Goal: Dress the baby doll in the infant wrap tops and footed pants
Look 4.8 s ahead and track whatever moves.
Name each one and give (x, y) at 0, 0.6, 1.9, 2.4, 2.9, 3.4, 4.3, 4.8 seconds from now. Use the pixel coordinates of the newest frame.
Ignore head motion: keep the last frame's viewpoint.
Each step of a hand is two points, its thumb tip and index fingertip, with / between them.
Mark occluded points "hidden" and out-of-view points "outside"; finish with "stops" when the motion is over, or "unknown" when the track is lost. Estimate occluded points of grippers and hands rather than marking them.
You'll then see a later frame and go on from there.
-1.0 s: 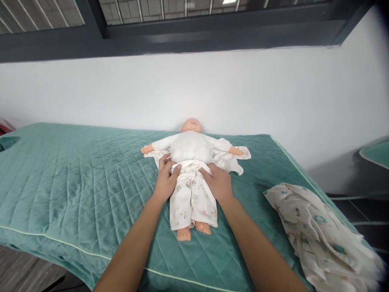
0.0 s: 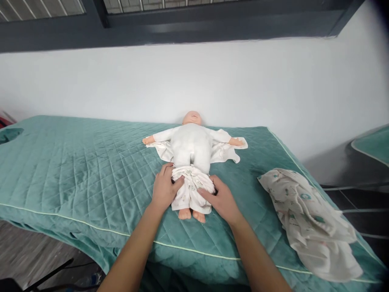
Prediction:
footed pants with pale green print: (192, 188) (191, 174) (189, 185) (190, 215) hidden hidden hidden hidden
left hand: (181, 175)/(178, 172) (181, 162)/(179, 160) (174, 186)/(176, 183) (170, 216)/(169, 216) unknown
right hand: (199, 187)/(204, 188) (195, 166)/(199, 168) (190, 209)/(197, 189) (198, 212)/(211, 208) unknown

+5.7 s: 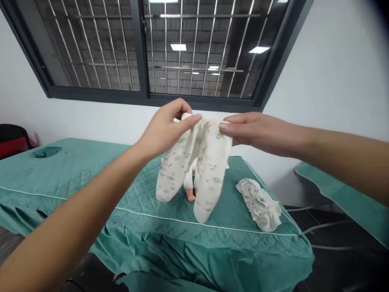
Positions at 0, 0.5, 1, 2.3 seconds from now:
baby doll with white cloth body: (191, 174) (191, 174) (184, 150) (143, 151)
footed pants with pale green print: (198, 158) (171, 194) (172, 187) (172, 187)
left hand: (201, 115)/(192, 120) (168, 172)/(167, 164) (190, 161)/(189, 162) (130, 152)/(130, 152)
right hand: (220, 128)/(216, 142) (184, 154)/(185, 150) (195, 148)/(203, 147) (183, 148)/(186, 149)

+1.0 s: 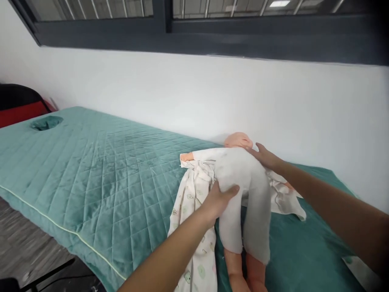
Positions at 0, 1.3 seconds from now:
baby doll with white cloth body: (240, 169) (149, 144)
left hand: (241, 185)/(234, 178) (125, 146)/(128, 143)
right hand: (245, 146)/(256, 143) (220, 142)/(224, 144)

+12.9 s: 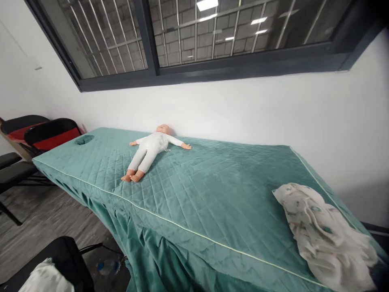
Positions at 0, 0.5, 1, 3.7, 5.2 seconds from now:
footed pants with teal print: (319, 227) (319, 227) (319, 227) (225, 186) (219, 180)
white wrap top with teal print: (340, 272) (340, 272) (340, 272) (245, 203) (249, 191)

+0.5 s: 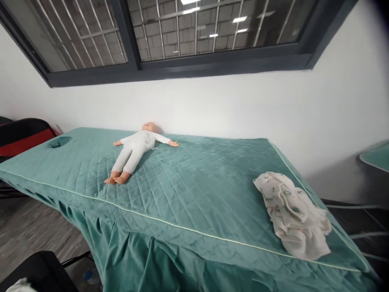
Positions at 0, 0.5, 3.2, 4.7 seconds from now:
footed pants with teal print: (291, 208) (291, 208) (211, 179) (204, 175)
white wrap top with teal print: (306, 243) (306, 243) (229, 193) (232, 182)

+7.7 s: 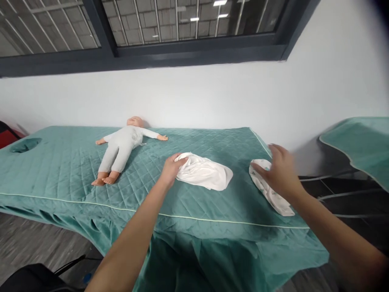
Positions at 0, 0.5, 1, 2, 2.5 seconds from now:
white wrap top with teal print: (204, 172) (185, 175) (194, 145) (193, 177) (194, 182)
left hand: (190, 157)/(189, 156) (179, 136)/(190, 135) (135, 118)/(147, 111) (177, 153)/(171, 155) (188, 160)/(183, 154)
right hand: (252, 163)/(264, 147) (206, 140)/(200, 140) (254, 123)/(241, 117) (219, 157)/(215, 150) (197, 163)/(207, 157)

